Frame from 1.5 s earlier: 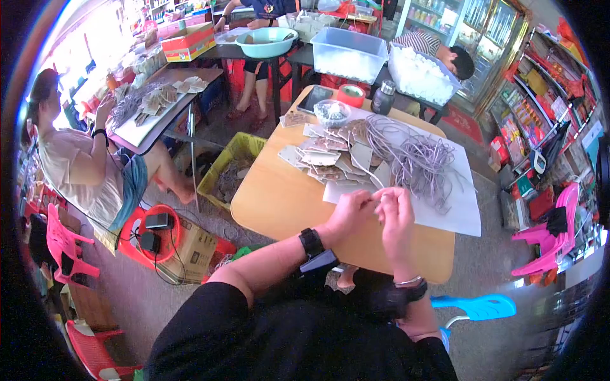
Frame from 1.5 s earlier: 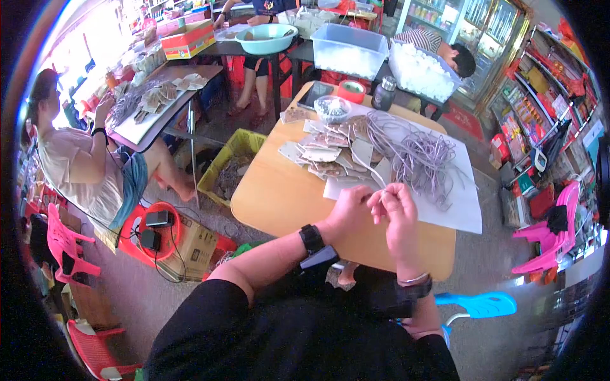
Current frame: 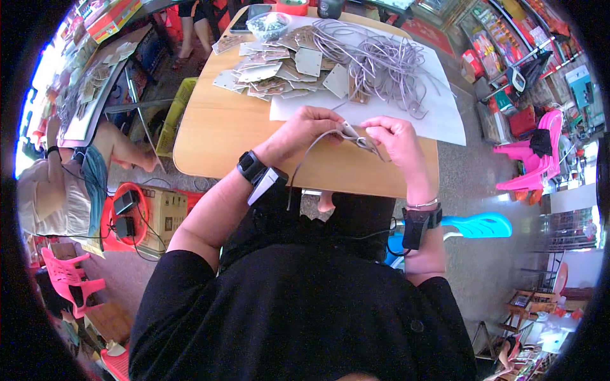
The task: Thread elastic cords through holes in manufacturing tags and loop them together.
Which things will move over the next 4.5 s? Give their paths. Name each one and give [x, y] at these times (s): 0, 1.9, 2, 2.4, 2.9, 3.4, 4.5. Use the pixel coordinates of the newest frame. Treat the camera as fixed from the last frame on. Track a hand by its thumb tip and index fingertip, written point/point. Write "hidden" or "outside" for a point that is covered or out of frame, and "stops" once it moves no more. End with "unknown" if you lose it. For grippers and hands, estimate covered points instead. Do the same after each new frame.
brown printed tag with holes: [360, 140] [351, 154] [351, 154] [353, 155] [353, 154] [353, 154] [358, 133]
lavender elastic cord: [335, 131] [333, 139] [333, 139] [335, 139] [334, 138] [334, 138] [332, 105]
left hand: [341, 126]/[345, 128] [343, 136]/[345, 141] [342, 135]/[345, 140] [343, 135]/[346, 139] [344, 134]/[346, 139] [344, 135]/[346, 140] [340, 118]/[345, 124]
right hand: [370, 131]/[364, 128] [353, 137]/[354, 134] [354, 138]/[353, 135] [358, 136]/[355, 133] [356, 136]/[353, 135] [356, 135]/[355, 138] [404, 113]/[402, 85]

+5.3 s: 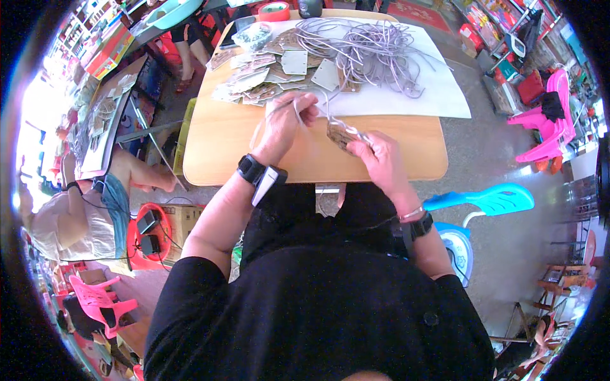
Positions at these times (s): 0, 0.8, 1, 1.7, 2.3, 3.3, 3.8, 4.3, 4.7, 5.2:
brown printed tag with holes: [343, 137] [343, 136] [331, 136] [323, 138] [336, 148] [287, 194] [304, 201] [300, 190] [304, 165] [311, 160]
lavender elastic cord: [310, 107] [315, 106] [304, 106] [292, 112] [300, 128] [336, 144] [337, 163] [337, 148] [316, 160] [322, 157]
left hand: [316, 98]/[321, 105] [325, 106]/[334, 116] [315, 108]/[321, 114] [302, 108]/[312, 113] [311, 124]/[322, 123] [333, 167]/[334, 159] [327, 178]/[331, 180] [316, 171]/[328, 169] [321, 168]/[328, 153] [328, 162]/[325, 154]
right hand: [353, 144]/[361, 147] [343, 152]/[359, 152] [343, 156]/[353, 155] [339, 154]/[349, 153] [345, 164]/[358, 166] [337, 174]/[354, 132] [352, 160]/[343, 162] [361, 138]/[362, 133] [331, 162]/[333, 158] [334, 160]/[338, 156]

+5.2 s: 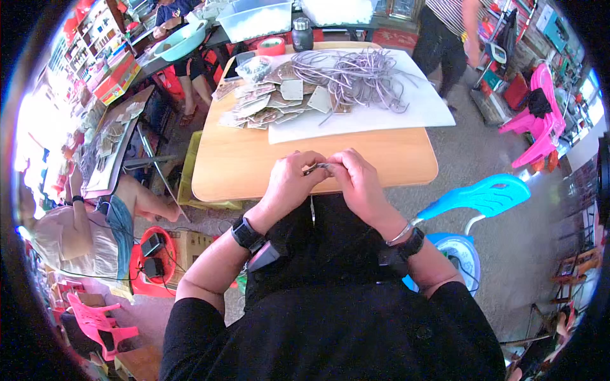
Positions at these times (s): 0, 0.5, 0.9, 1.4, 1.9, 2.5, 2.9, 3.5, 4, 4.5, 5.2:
brown printed tag with holes: [312, 170] [309, 185] [311, 184] [320, 178] [323, 183] [319, 186] [320, 186] [319, 189] [321, 184] [324, 185] [340, 191]
lavender elastic cord: [321, 166] [322, 161] [320, 161] [326, 153] [333, 149] [331, 162] [339, 152] [341, 157] [339, 151] [346, 158] [353, 154]
left hand: [327, 171]/[324, 165] [324, 165]/[327, 164] [323, 162]/[324, 160] [328, 156]/[327, 155] [327, 151]/[337, 151] [329, 149]/[335, 152] [330, 151]/[336, 153] [331, 153]/[338, 164] [329, 147]/[336, 160] [333, 149]/[339, 158] [347, 153]/[355, 166]
right hand: [332, 166]/[335, 162] [333, 159]/[331, 157] [332, 164]/[329, 162] [340, 160]/[341, 156] [340, 157]/[342, 148] [338, 159]/[344, 159] [340, 153]/[341, 153] [352, 152]/[351, 159] [354, 136]/[348, 149] [350, 134]/[361, 150] [372, 92]/[372, 111]

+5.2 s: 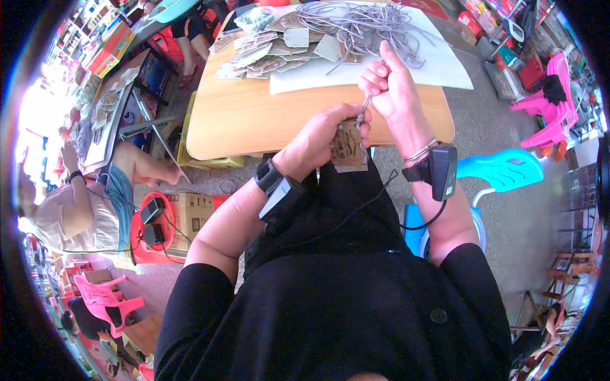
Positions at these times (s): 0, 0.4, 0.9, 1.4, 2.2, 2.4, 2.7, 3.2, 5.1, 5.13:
brown printed tag with holes: [349, 148] [352, 155] [359, 154] [279, 135] hidden hidden hidden hidden hidden hidden
lavender elastic cord: [364, 108] [364, 112] [362, 106] [273, 87] hidden hidden hidden hidden hidden hidden
left hand: [358, 106]/[367, 121] [358, 109]/[370, 126] [358, 104]/[371, 118] [266, 97]/[282, 102] [185, 83]/[188, 84] [230, 62]/[231, 59] [273, 46]/[270, 38] [273, 40]/[273, 36] [343, 87]/[345, 87] [342, 86]/[344, 86]
right hand: [388, 41]/[387, 62] [380, 42]/[382, 61] [364, 39]/[364, 61] [376, 76]/[369, 85] [376, 94]/[373, 103] [375, 98]/[374, 105] [370, 102]/[370, 109] [361, 104]/[363, 110] [372, 68]/[375, 76] [378, 61]/[382, 70]

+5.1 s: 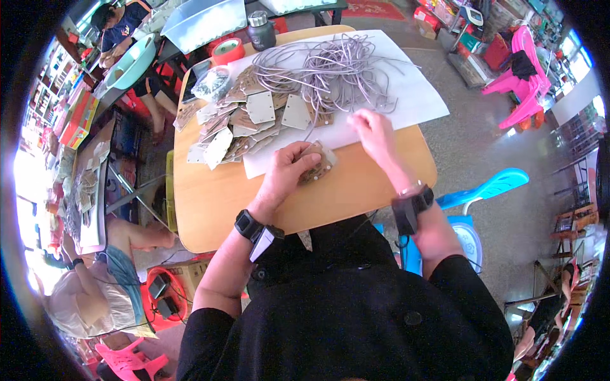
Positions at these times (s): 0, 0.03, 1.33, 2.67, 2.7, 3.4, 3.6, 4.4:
brown printed tag with holes: [319, 161] [319, 160] [300, 150] [307, 156] [307, 157] [309, 158] stops
lavender elastic cord: hidden hidden [318, 156] [326, 172] [327, 172] [332, 174] [333, 176] [315, 147]
left hand: [318, 158]/[319, 154] [317, 156]/[319, 153] [293, 138]/[298, 134] [303, 145]/[305, 142] stops
right hand: [343, 126]/[348, 132] [348, 115]/[353, 121] [314, 125]/[311, 123] [315, 136]/[311, 136] [315, 136]/[311, 136] [313, 137]/[312, 138] [314, 135]/[312, 138] [314, 131]/[310, 127]

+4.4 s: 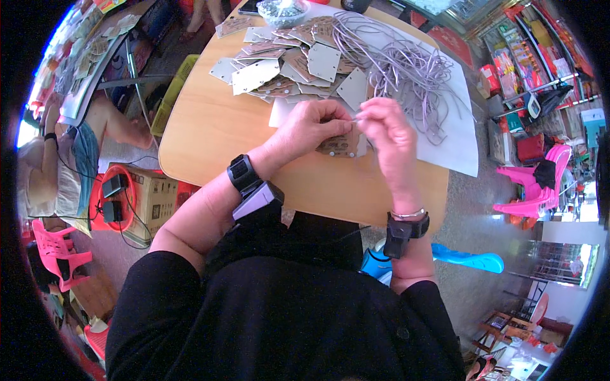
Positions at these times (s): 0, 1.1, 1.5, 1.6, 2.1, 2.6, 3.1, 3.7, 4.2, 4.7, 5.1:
brown printed tag with holes: [343, 143] [308, 174] [329, 173] [328, 171] [329, 191] [327, 211] [288, 170] [330, 161] [357, 176] [354, 166] [359, 157]
lavender elastic cord: [364, 135] [346, 204] [336, 214] [334, 213] [338, 219] [361, 200] [395, 152] [394, 198] [371, 203] [365, 200] [383, 248]
left hand: [346, 127]/[346, 125] [334, 166]/[327, 175] [361, 157]/[360, 166] [354, 152]/[357, 163] [354, 171]/[350, 177] [353, 197]/[347, 196] [299, 167]/[294, 160] [332, 148]/[333, 155] [354, 172]/[349, 169] [342, 162]/[344, 167] [346, 147]/[341, 158]
right hand: [373, 120]/[371, 113] [362, 165]/[357, 164] [343, 203]/[342, 201] [344, 202]/[342, 200] [366, 188]/[366, 183] [381, 178]/[375, 166] [487, 166]/[484, 161] [464, 167]/[475, 155] [364, 171]/[363, 164] [371, 163]/[369, 158] [440, 231]/[426, 218]

